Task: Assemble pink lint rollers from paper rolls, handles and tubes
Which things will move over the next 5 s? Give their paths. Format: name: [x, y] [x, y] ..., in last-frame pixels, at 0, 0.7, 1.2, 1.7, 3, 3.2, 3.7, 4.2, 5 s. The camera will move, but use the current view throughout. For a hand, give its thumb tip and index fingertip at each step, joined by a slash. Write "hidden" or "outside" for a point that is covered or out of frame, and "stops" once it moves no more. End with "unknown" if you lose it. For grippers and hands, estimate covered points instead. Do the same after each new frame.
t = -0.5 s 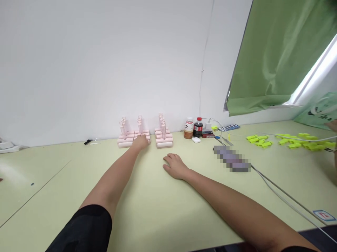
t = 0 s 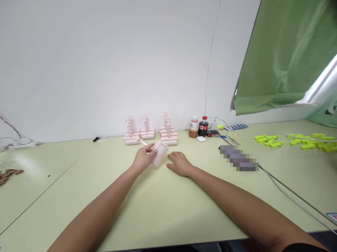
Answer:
pink lint roller housing: [157, 153] [165, 163] stops
translucent roller cover: [161, 153] [170, 160] stops
translucent pink handle tube: [145, 144] [158, 164] [156, 163] [155, 162] hidden hidden hidden hidden hidden
left hand: [155, 150]/[153, 144] [161, 164]/[161, 161] [160, 164]/[161, 162] [160, 163]/[161, 162] [161, 166]/[159, 165] stops
right hand: [167, 165]/[167, 157] [167, 158]/[165, 154] stops

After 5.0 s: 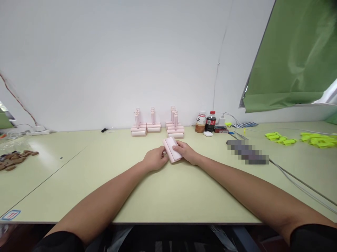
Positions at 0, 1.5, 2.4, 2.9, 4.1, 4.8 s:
translucent roller cover: [174, 149] [174, 148] [181, 141] stops
left hand: [167, 157]/[164, 156] [167, 156]/[164, 156] [162, 153]/[160, 155] [164, 157]/[161, 158] [166, 157]/[163, 157] [168, 152]/[172, 143]
right hand: [171, 147]/[168, 144] [171, 147]/[168, 143] [183, 146]/[180, 137] [193, 142]/[188, 137] [187, 140]/[186, 135] [172, 156]/[168, 147]

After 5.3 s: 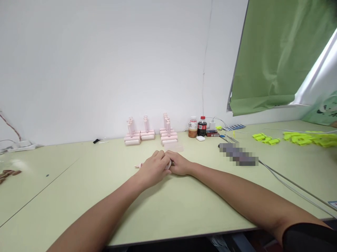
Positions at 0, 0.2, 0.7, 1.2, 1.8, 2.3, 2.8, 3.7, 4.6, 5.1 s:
pink lint roller housing: hidden hidden hidden hidden [160, 156] [156, 157] hidden hidden [155, 166] [155, 166]
white paper roll: [170, 163] [170, 164] [170, 166] [170, 163] [169, 153] [170, 153] [169, 156] [168, 157] [171, 149] [167, 154]
round pink end cap: hidden hidden hidden hidden [169, 149] [167, 150] [165, 154] [163, 158] [166, 166] [165, 166]
left hand: [167, 171]/[166, 168] [168, 169]/[167, 168] [165, 168]/[169, 167] [167, 167]/[167, 166] [165, 161]/[165, 158] [167, 172]/[161, 173] [164, 163]/[165, 152] [163, 162]/[161, 157] [167, 171]/[166, 166] [162, 156]/[162, 155]
right hand: [167, 169]/[166, 165] [165, 171]/[165, 164] [165, 172]/[162, 165] [164, 171]/[163, 164] [165, 161]/[164, 156] [168, 160]/[166, 154] [171, 163]/[166, 157] [171, 164]/[166, 157] [167, 155]/[167, 150] [165, 164]/[163, 151]

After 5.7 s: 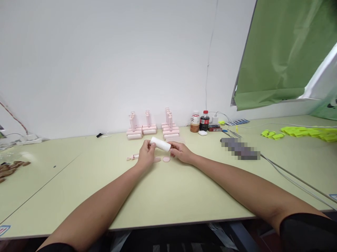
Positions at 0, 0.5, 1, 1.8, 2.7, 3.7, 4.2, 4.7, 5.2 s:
white paper roll: [161, 144] [162, 145] [162, 145] [159, 141] [162, 143] [162, 140] [186, 139] stops
round pink end cap: [166, 159] [166, 159] [166, 159] [170, 156] [169, 151] stops
left hand: [154, 143]/[154, 146] [155, 144]/[154, 147] [156, 143]/[154, 147] [153, 141]/[152, 144] [156, 142]/[154, 145] [154, 139]/[155, 145] [151, 150]/[153, 142] [184, 168]/[178, 159] [166, 145]/[169, 141]
right hand: [170, 150]/[165, 146] [171, 151]/[166, 148] [173, 150]/[167, 143] [172, 157]/[169, 158] [176, 149]/[174, 142] [165, 149]/[167, 137] [184, 136]/[187, 128] [178, 149]/[174, 148] [178, 153]/[172, 151]

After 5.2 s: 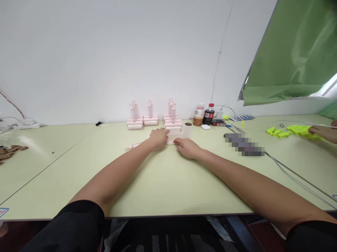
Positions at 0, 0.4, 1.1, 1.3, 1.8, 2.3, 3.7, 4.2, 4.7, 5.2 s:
pink lint roller housing: hidden hidden [172, 144] [173, 149] [168, 152] [174, 144] [175, 142] stops
translucent pink handle tube: [136, 146] [136, 146] [162, 141] [163, 146] [159, 145] [157, 144] [163, 147] [162, 147] [167, 151] [174, 149]
left hand: [167, 137]/[170, 133] [161, 136]/[167, 129] [166, 143]/[168, 141] [164, 148]/[169, 146] [164, 153]/[168, 151] [164, 147]/[166, 142] [163, 151]/[168, 148] [162, 150]/[166, 146] [159, 128]/[161, 138] [158, 129]/[156, 143]
right hand: [179, 146]/[173, 144] [178, 142]/[172, 137] [169, 143]/[166, 149] [171, 146]/[169, 158] [167, 150]/[177, 162] [173, 145]/[180, 151] [163, 171]/[161, 153] [166, 165]/[164, 151] [163, 157]/[166, 158] [169, 153]/[173, 156]

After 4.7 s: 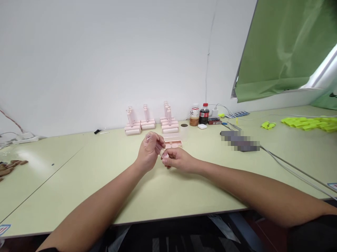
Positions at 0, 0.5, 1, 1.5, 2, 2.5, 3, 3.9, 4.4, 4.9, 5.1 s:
translucent pink handle tube: [164, 154] [171, 151] [181, 136] [185, 135] [186, 137] [191, 142] [180, 150] [183, 136] stops
left hand: [154, 132]/[158, 141] [155, 133]/[154, 147] [175, 158]/[171, 153] [172, 162]/[170, 164] [170, 159]/[168, 162] [169, 159]/[168, 162] [169, 159]/[168, 160] [163, 152]/[164, 146] stops
right hand: [161, 161]/[164, 161] [167, 156]/[171, 158] [181, 131]/[183, 131] [184, 132]/[185, 130] [192, 128]/[196, 132] [188, 146]/[189, 143] [189, 151]/[181, 147] [184, 138]/[185, 141] [200, 148]/[198, 145] [191, 138]/[192, 138] [189, 141]/[190, 139]

